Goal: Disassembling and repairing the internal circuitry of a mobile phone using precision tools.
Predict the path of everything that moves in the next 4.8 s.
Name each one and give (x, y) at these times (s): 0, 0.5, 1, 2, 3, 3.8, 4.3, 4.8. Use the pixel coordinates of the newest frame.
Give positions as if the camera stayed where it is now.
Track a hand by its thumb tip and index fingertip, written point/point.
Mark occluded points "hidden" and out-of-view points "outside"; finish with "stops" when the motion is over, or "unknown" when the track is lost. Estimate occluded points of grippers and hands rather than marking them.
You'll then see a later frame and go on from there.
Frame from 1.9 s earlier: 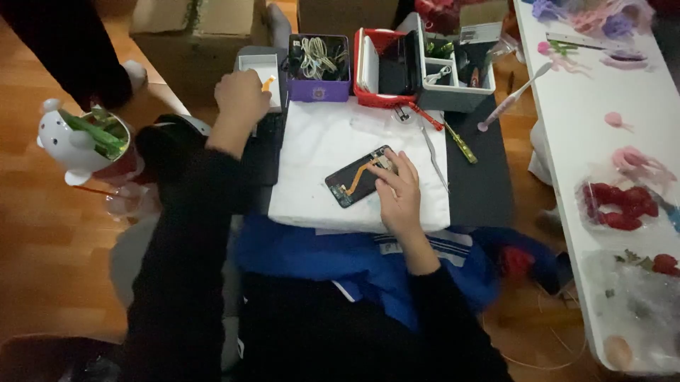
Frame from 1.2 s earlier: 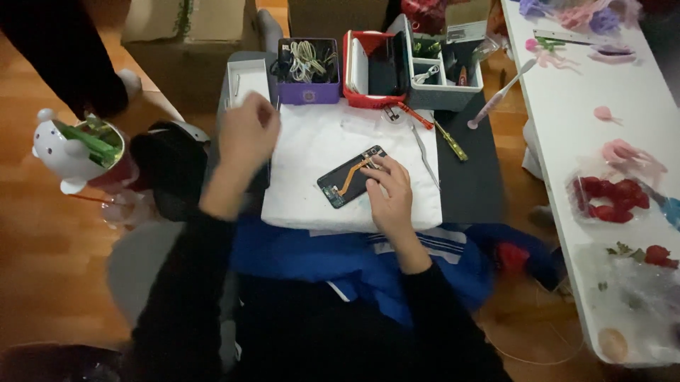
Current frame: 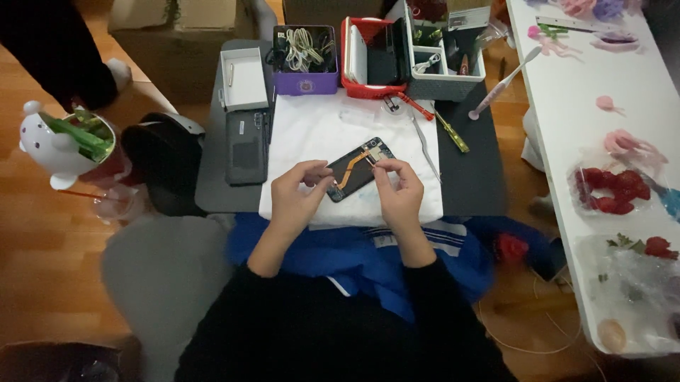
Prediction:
orange ribbon flex cable: (352, 171) (356, 176) (318, 167) (362, 185) (362, 167) stops
left hand: (332, 178)/(328, 164) (336, 187)/(333, 182) (327, 173)/(310, 152) (354, 203)/(351, 199) (353, 182)/(352, 178) stops
right hand: (377, 167)/(378, 165) (376, 170)/(381, 160) (348, 208)/(350, 205) (378, 171)/(374, 169) (389, 156)/(378, 150) (392, 162)/(378, 157) (387, 165)/(376, 160) (378, 170)/(372, 165)

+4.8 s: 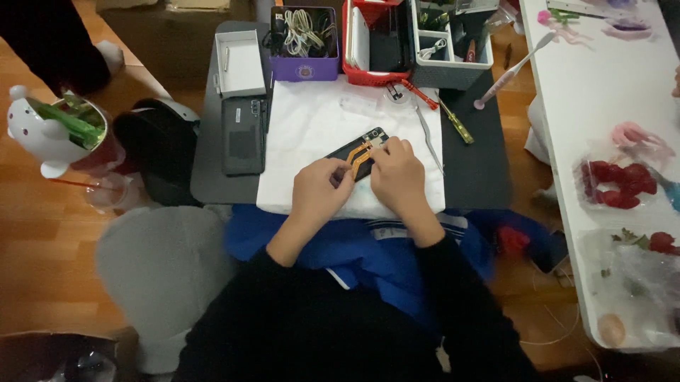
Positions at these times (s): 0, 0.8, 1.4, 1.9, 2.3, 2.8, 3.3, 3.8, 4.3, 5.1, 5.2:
left hand: (349, 172)/(350, 167) (356, 175)/(356, 170) (357, 175)/(355, 168) (365, 182)/(361, 164) (364, 182)/(361, 162) (365, 183)/(364, 157) (354, 177)/(363, 161) (348, 178)/(359, 163) (350, 179)/(359, 164) (365, 181)/(362, 161) (365, 182)/(363, 161)
right hand: (379, 161)/(373, 155) (387, 148)/(381, 137) (372, 148)/(377, 145) (372, 146)/(377, 141) (370, 146)/(376, 144) (371, 146)/(377, 140) (375, 148)/(377, 145) (378, 144)/(378, 141) (373, 147)/(379, 141) stops

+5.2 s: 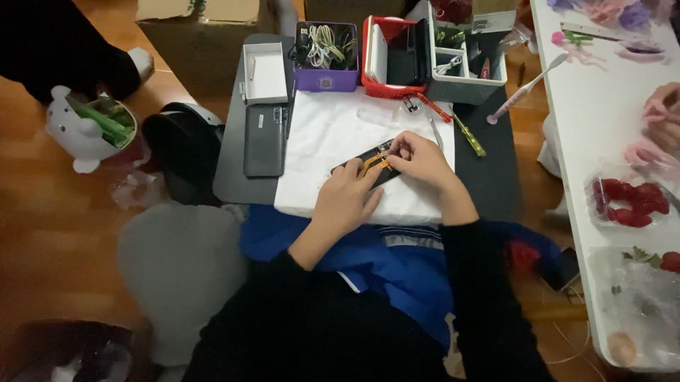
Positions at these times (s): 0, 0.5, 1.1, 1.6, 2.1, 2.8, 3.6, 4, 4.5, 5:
right hand: (389, 162)/(393, 152) (388, 159)/(392, 152) (390, 168)/(390, 162) (394, 170)/(392, 167) (399, 166)/(389, 164) (402, 166)/(389, 159) (396, 171)/(392, 169) (401, 164)/(391, 164) stops

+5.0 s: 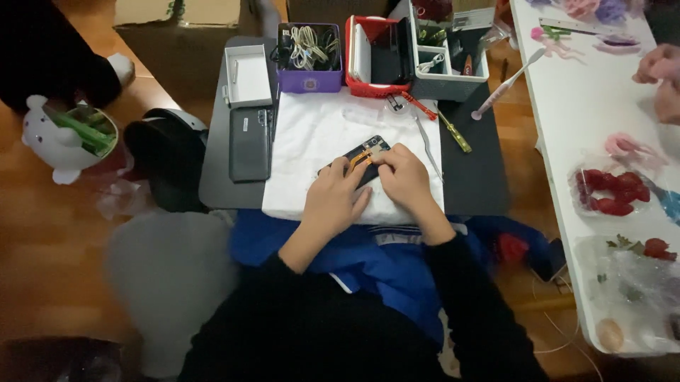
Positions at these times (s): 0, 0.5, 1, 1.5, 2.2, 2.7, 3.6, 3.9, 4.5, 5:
left hand: (368, 189)/(363, 166) (368, 191)/(364, 167) (364, 182)/(361, 162) (359, 160)/(353, 164) stops
right hand: (384, 165)/(374, 163) (373, 156)/(383, 153) stops

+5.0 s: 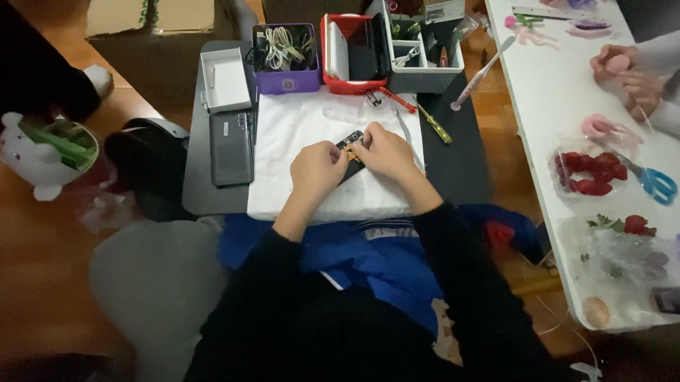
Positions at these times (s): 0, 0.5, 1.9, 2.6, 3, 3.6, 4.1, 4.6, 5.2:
right hand: (354, 147)/(366, 144) (352, 147)/(363, 144) (351, 147)/(364, 144) (361, 143)/(362, 139) (366, 156)/(355, 153) (369, 154)/(358, 152) (370, 154)/(357, 149) (365, 158)/(358, 157) (375, 145)/(362, 140)

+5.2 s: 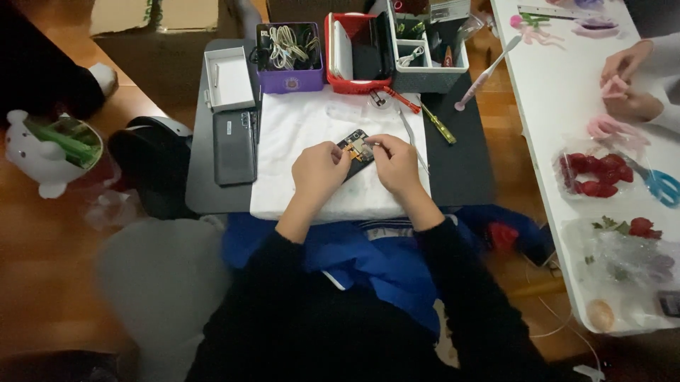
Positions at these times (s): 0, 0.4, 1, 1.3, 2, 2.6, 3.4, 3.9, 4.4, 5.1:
orange ribbon flex cable: (353, 155) (352, 155) (353, 155) (352, 156) (352, 153) (352, 155) (339, 166) stops
left hand: (346, 155)/(340, 158) (344, 153)/(340, 156) (344, 155)/(340, 156) (345, 153)/(341, 156) (345, 154)/(339, 157) (345, 154)/(340, 157) (321, 179)/(312, 163) (329, 183)/(317, 162) stops
right hand: (378, 145)/(365, 139) (379, 145)/(367, 140) (375, 148)/(362, 146) (369, 156)/(359, 155) (369, 146)/(366, 138) (353, 145)/(364, 141) (352, 145)/(364, 144) (352, 145)/(362, 145) (354, 146)/(362, 146) (356, 141)/(367, 141)

